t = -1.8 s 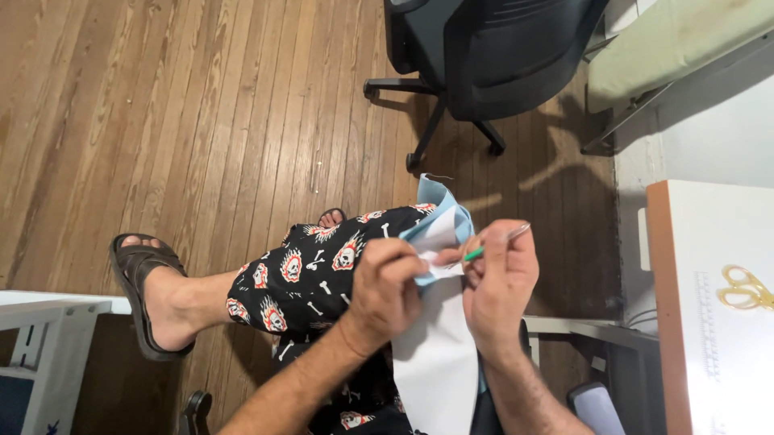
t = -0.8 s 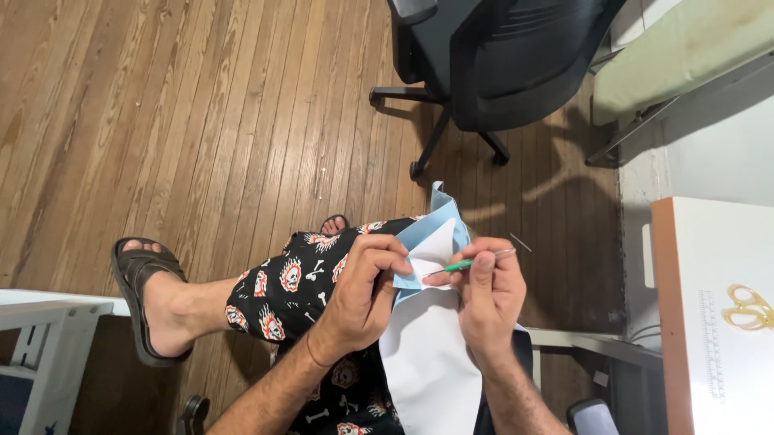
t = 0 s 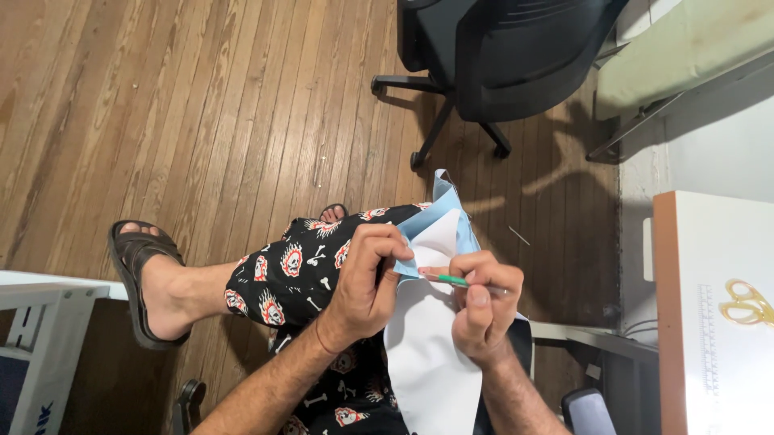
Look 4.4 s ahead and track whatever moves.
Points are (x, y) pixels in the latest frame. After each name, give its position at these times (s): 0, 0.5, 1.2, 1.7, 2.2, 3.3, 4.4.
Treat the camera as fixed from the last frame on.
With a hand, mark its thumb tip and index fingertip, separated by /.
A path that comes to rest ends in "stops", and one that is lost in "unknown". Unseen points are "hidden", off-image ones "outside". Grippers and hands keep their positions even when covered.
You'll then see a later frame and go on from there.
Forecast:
light blue and white fabric piece: (427, 308) (428, 306) (448, 288) (435, 292) (433, 293) (429, 298) (418, 297)
green seam ripper: (460, 282) (469, 261) (502, 243) (472, 277) (467, 283) (450, 285) (436, 278)
left hand: (391, 260)/(406, 253) (388, 237)/(400, 240) (415, 229)/(429, 228) (396, 232)/(406, 234) (398, 231)/(406, 230) (406, 242)/(408, 231) (400, 263)/(418, 249)
right hand: (479, 286)/(478, 281) (493, 265)/(483, 257) (533, 240)/(522, 234) (494, 290)/(485, 280) (484, 300)/(476, 288) (462, 296)/(462, 296) (444, 302)/(446, 297)

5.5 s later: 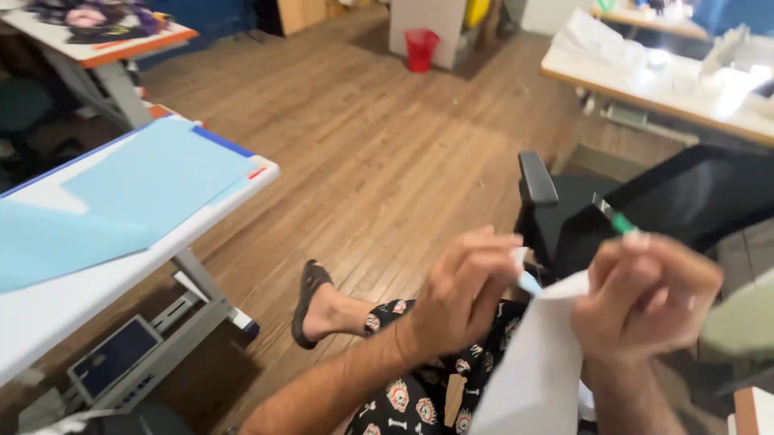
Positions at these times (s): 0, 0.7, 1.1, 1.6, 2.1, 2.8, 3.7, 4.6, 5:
light blue and white fabric piece: (536, 356) (177, 305) (302, 319) (321, 282) (358, 284) (331, 290) (315, 300) (321, 301) (329, 289)
green seam ripper: (624, 226) (497, 273) (458, 288) (466, 269) (436, 344) (402, 355) (391, 366) (390, 378) (420, 343)
left hand: (502, 276)/(513, 268) (454, 293)/(433, 279) (423, 321)/(416, 326) (437, 360)/(435, 351) (393, 345)/(395, 347) (371, 358)/(377, 352) (358, 355)/(364, 360) (365, 367)/(368, 369) (363, 341)/(374, 344)
right hand: (657, 250)/(635, 247) (546, 189)/(510, 217) (479, 295)/(453, 302) (482, 247)/(462, 254) (448, 334)/(438, 339) (419, 365)/(404, 357) (401, 382)/(393, 372) (388, 385)/(384, 374) (437, 342)/(417, 339)

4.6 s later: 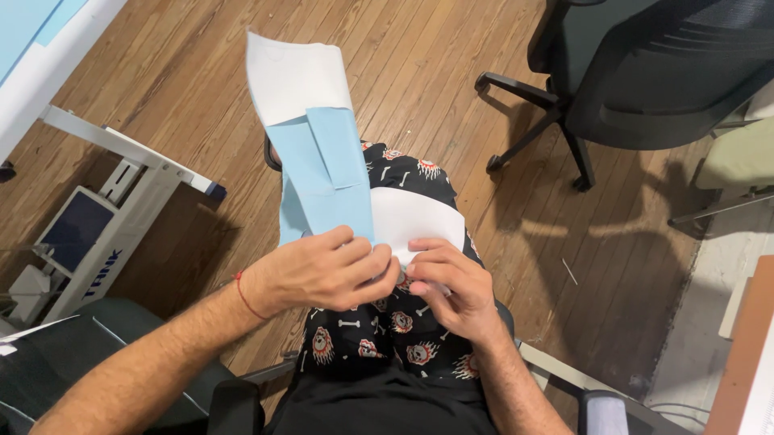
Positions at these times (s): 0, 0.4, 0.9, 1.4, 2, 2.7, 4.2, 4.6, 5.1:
light blue and white fabric piece: (333, 187) (342, 172) (331, 160) (338, 152) (341, 148) (338, 147) (355, 203) (318, 159) (357, 220)
green seam ripper: (412, 279) (453, 244) (517, 203) (456, 219) (448, 226) (446, 217) (437, 220) (489, 179) (431, 211)
left hand: (384, 268)/(387, 269) (383, 239)/(396, 243) (423, 215)/(417, 214) (385, 205)/(419, 212) (377, 202)/(408, 210) (380, 204)/(415, 207) (367, 177)/(393, 185) (389, 180)/(424, 194) (368, 172)/(400, 186)
right hand: (409, 287)/(406, 274) (474, 246)/(450, 238) (553, 195)/(521, 191) (471, 208)/(454, 208) (464, 221)/(449, 222) (462, 211)/(447, 210) (448, 216)/(438, 210) (523, 168)/(494, 168) (447, 196)/(431, 201)

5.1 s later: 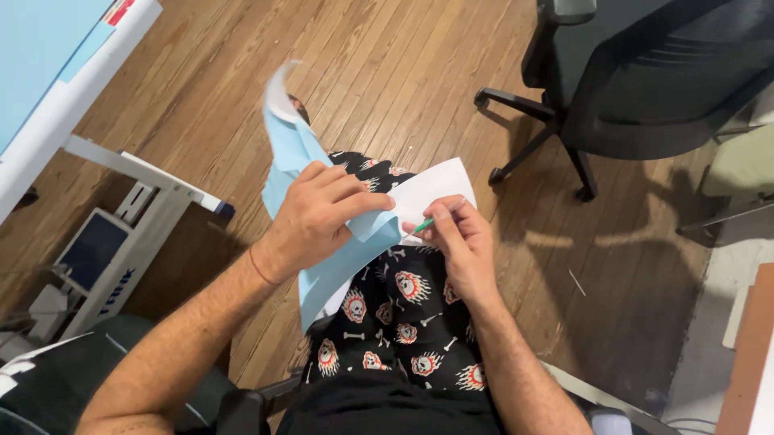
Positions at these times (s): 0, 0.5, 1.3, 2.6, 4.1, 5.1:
light blue and white fabric piece: (353, 236) (346, 244) (333, 253) (346, 243) (322, 235) (321, 249)
green seam ripper: (426, 225) (416, 233) (409, 248) (409, 212) (410, 232) (387, 242)
left hand: (361, 190)/(393, 202) (339, 203)/(379, 216) (348, 262)/(361, 268) (371, 236)/(378, 229) (346, 266)/(358, 254) (337, 252)/(355, 245)
right hand: (440, 210)/(425, 215) (421, 222)/(413, 222) (416, 238)/(407, 238) (418, 190)/(404, 206) (420, 209)/(405, 212) (386, 219)/(379, 214)

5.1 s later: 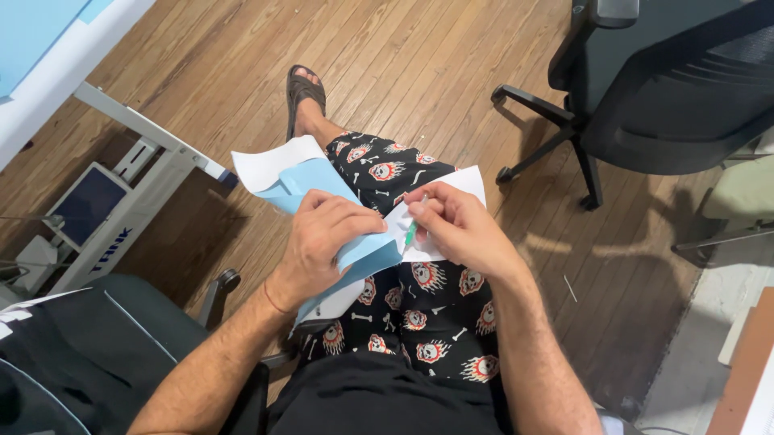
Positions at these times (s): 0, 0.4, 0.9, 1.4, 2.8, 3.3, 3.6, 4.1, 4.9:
light blue and white fabric piece: (351, 230) (354, 228) (366, 233) (367, 217) (351, 309) (407, 169) (393, 141) (366, 144) (384, 172)
green seam ripper: (412, 230) (409, 238) (527, 211) (479, 256) (490, 314) (487, 245) (502, 229) (507, 204) (491, 182)
left hand: (374, 234)/(391, 229) (363, 213)/(377, 205) (478, 243)/(497, 239) (420, 278)/(451, 278) (469, 355)/(461, 354) (480, 299)/(477, 284) (472, 205)/(460, 213) (469, 195)/(470, 196) (460, 180)/(465, 195)
right hand: (415, 207)/(406, 201) (420, 205)/(409, 213) (548, 167)/(530, 189) (490, 218)/(478, 234) (529, 289)/(507, 299) (517, 215)/(495, 226) (527, 207)/(502, 221) (546, 180)/(520, 185) (515, 145)/(496, 159)

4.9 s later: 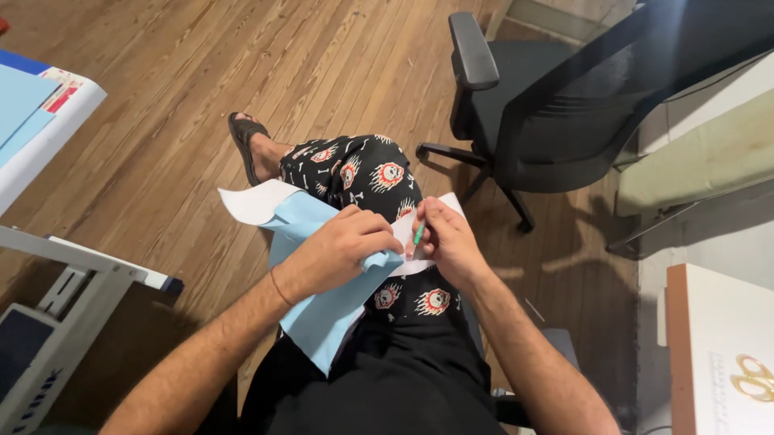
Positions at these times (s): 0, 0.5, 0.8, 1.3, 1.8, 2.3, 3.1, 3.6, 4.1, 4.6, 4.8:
light blue and white fabric piece: (317, 248) (309, 260) (311, 262) (305, 256) (322, 277) (325, 276) (327, 277) (329, 278) (325, 280) (309, 255) (305, 258)
green seam ripper: (418, 233) (406, 261) (401, 264) (398, 264) (399, 257) (397, 250) (396, 246) (389, 254) (406, 241) (416, 234) (417, 273)
left hand: (385, 240)/(393, 252) (387, 308)/(392, 303) (384, 313)/(389, 307) (377, 287)/(388, 283) (361, 272)/(375, 262) (354, 255)/(372, 260) (343, 288)/(366, 262) (361, 268)/(376, 257) (363, 286)/(364, 272) (374, 297)/(387, 288) (375, 315)/(384, 308)
right hand: (429, 197)/(417, 213) (410, 225)/(394, 232) (400, 231)/(386, 233) (399, 232)/(386, 226) (405, 227)/(401, 224) (403, 222)/(401, 222) (401, 219)/(400, 222) (386, 228)/(384, 230) (414, 217)/(410, 221) (430, 241)/(423, 227) (433, 265)/(420, 264)

